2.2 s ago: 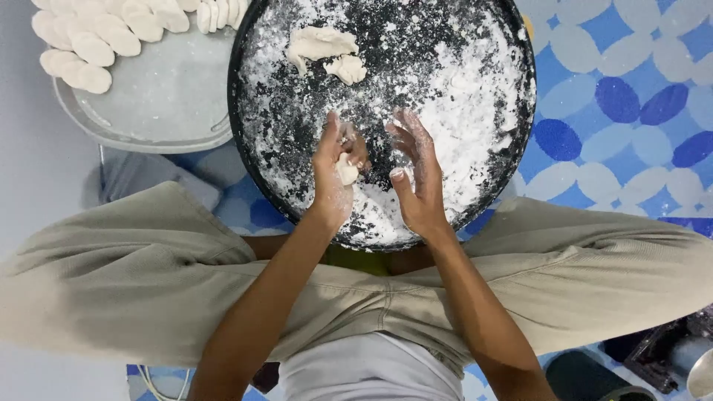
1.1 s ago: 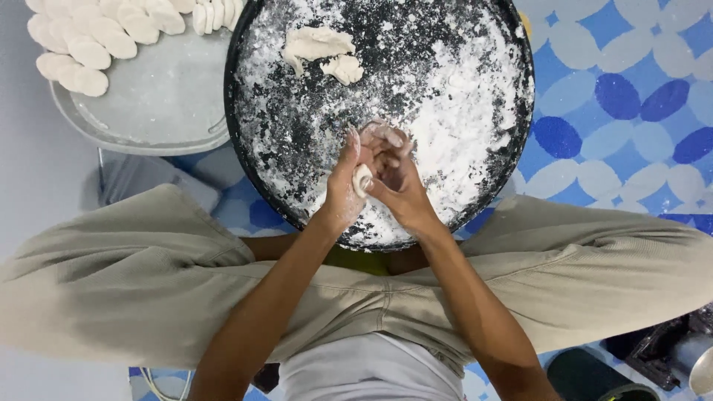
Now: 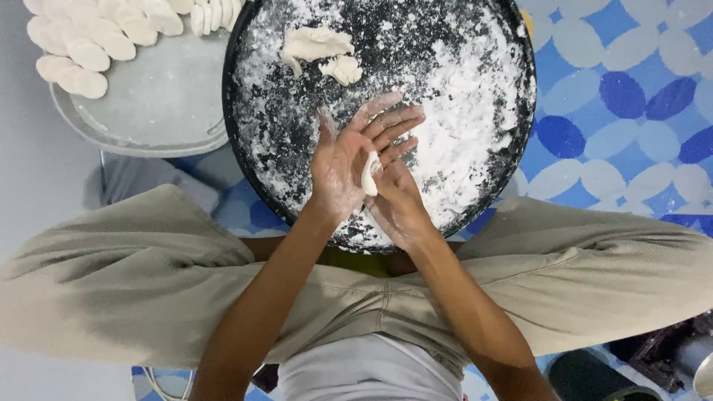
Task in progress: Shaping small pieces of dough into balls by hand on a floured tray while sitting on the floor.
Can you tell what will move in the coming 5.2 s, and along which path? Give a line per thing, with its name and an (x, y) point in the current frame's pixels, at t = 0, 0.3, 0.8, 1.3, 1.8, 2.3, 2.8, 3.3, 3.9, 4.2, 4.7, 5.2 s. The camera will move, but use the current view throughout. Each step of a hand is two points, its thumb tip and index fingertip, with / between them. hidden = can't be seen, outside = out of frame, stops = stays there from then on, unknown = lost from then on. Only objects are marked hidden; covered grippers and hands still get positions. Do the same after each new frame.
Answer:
small piece of white dough: (371, 174) (357, 186) (359, 173) (387, 166) (408, 152) (405, 166) (399, 164) (398, 173) (406, 153) (398, 149) (392, 157) (397, 159)
left hand: (326, 105)/(394, 96) (317, 126)/(381, 94) (312, 136)/(363, 101) (354, 145)/(363, 148) (404, 153)/(396, 190) (391, 153)/(383, 193) (388, 146)/(387, 190) (406, 156)/(386, 194) (404, 169)/(407, 162) (393, 158)/(399, 151) (399, 155)/(402, 163) (400, 157)/(406, 162)
right hand: (379, 170)/(371, 169) (358, 185)/(350, 154) (357, 175)/(361, 138) (388, 157)/(373, 181) (410, 149)/(395, 178) (424, 152)/(408, 186) (415, 154)/(402, 193) (423, 148)/(417, 187) (440, 147)/(420, 173) (431, 143)/(404, 172) (419, 149)/(404, 179) (454, 153)/(412, 172)

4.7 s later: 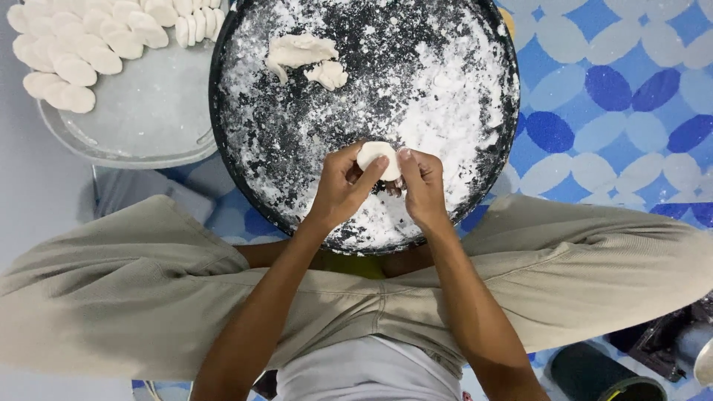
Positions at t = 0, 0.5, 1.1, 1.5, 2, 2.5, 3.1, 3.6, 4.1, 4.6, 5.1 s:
small piece of white dough: (379, 159) (383, 162) (382, 159) (373, 164) (368, 183) (367, 187) (322, 153) (345, 167) (337, 162) (315, 155) (323, 160)
left hand: (384, 158)/(388, 165) (385, 159)/(391, 164) (398, 167)/(395, 159) (387, 173)/(389, 152) (405, 194)/(404, 183) (399, 184)/(404, 197) (353, 128)/(370, 138) (383, 157)/(371, 120) (359, 145)/(365, 135) (323, 129)/(339, 144) (297, 123)/(342, 113)
right hand: (406, 151)/(393, 181) (439, 154)/(400, 174) (458, 158)/(390, 161) (444, 164)/(365, 218) (412, 163)/(365, 207) (411, 176)/(353, 219) (427, 159)/(348, 200) (469, 158)/(389, 112) (468, 157)/(384, 114) (467, 149)/(393, 110) (352, 176)/(372, 124)

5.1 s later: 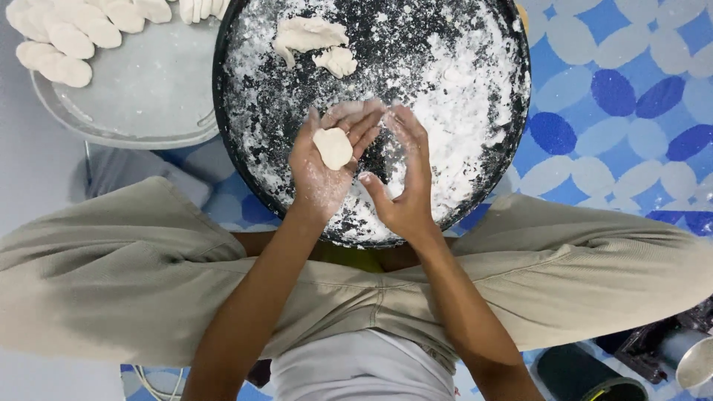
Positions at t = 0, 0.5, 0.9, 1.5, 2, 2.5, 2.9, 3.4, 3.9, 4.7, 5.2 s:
small piece of white dough: (332, 148) (353, 151) (382, 155) (409, 131) (381, 146) (381, 157) (396, 163) hidden hidden hidden hidden
left hand: (306, 108)/(354, 100) (334, 119)/(364, 91) (351, 126)/(384, 108) (394, 153)/(386, 124) (372, 150)/(377, 124) (371, 156)/(373, 155) (379, 160)/(382, 148) (341, 128)/(337, 112) (250, 121)/(216, 102) (256, 122)/(221, 103) (269, 113)/(237, 97)
right hand: (361, 167)/(386, 113) (351, 174)/(352, 143) (371, 159)/(375, 132) (400, 143)/(402, 117) (387, 151)/(394, 121) (401, 149)/(393, 135) (434, 122)/(406, 115) (385, 110)/(375, 77) (358, 116)/(363, 76) (326, 149)/(328, 98) (368, 88)/(372, 54)

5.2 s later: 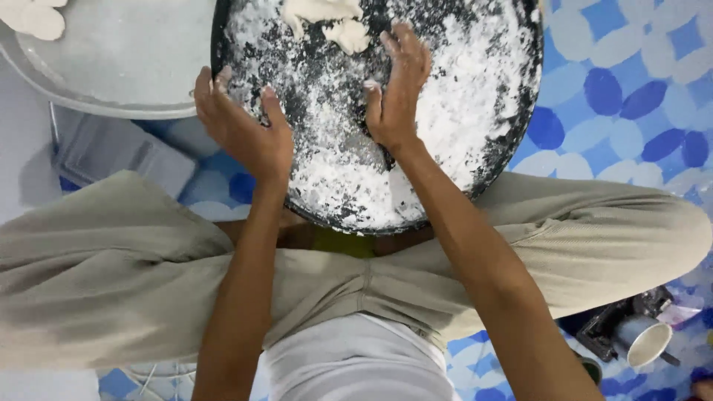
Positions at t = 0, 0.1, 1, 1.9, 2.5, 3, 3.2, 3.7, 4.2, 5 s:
small piece of white dough: hidden hidden hidden hidden (418, 139) (406, 157) (410, 165) (382, 136) (379, 144) hidden
left hand: (265, 92)/(231, 73) (270, 93)/(237, 71) (263, 90)/(239, 72) (292, 109)/(279, 85) (399, 149)/(393, 113) (412, 182)/(410, 137) (414, 184)/(411, 150) (394, 148)/(384, 105) (376, 141)/(372, 119) (306, 92)/(310, 79)
right hand: (375, 72)/(382, 35) (386, 64)/(390, 30) (358, 131)/(357, 77) (372, 91)/(379, 49) (487, 69)/(425, 37) (433, 76)/(424, 53) (432, 74)/(412, 57) (474, 77)/(469, 65) (436, 77)/(435, 69) (325, 98)/(324, 56)

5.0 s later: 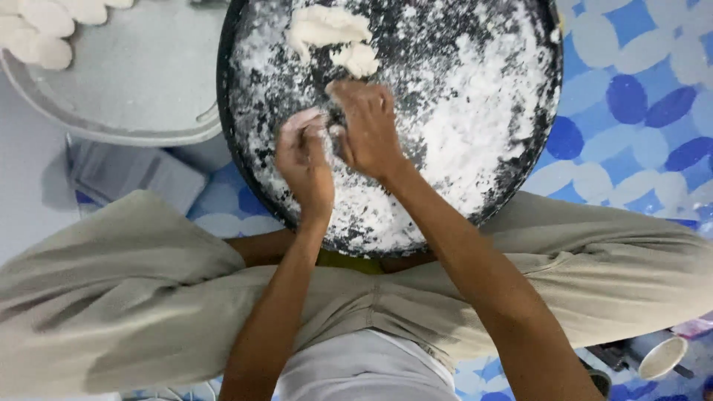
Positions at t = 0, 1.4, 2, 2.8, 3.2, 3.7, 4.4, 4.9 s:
left hand: (313, 124)/(318, 111) (387, 168)/(380, 135) (386, 166)/(375, 82) (402, 215)/(398, 173) (418, 223)/(418, 179) (419, 215)/(390, 172) (411, 212)/(395, 160) (410, 205)/(395, 160)
right hand: (332, 125)/(331, 82) (475, 96)/(471, 83) (460, 106)/(464, 91) (475, 104)/(485, 86) (483, 106)/(492, 89) (480, 105)/(494, 88) (481, 104)/(490, 89) (472, 107)/(482, 92)

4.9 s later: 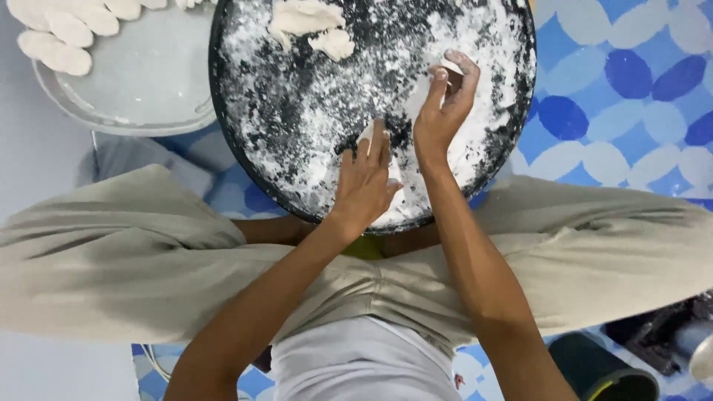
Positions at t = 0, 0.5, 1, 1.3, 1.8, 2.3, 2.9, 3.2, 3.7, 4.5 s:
small piece of white dough: (369, 135) (373, 136) (378, 141) (381, 144) (374, 124) (398, 117) (410, 121) (402, 122) (412, 125) (402, 131)
left hand: (397, 183)/(380, 138) (375, 152)/(362, 123) (378, 163)/(387, 142) (372, 141)/(370, 128) (366, 131)/(360, 119) (327, 95)/(325, 89) (359, 119)/(358, 105) (356, 119)/(354, 103) (349, 117)/(348, 103) (347, 117)/(344, 102)
right hand: (439, 71)/(446, 54) (411, 92)/(407, 78) (405, 115)/(395, 92) (411, 124)/(404, 101) (367, 146)/(375, 104) (395, 127)/(399, 93) (403, 127)/(400, 104) (407, 117)/(400, 95) (413, 124)/(434, 83) (406, 121)/(420, 85)

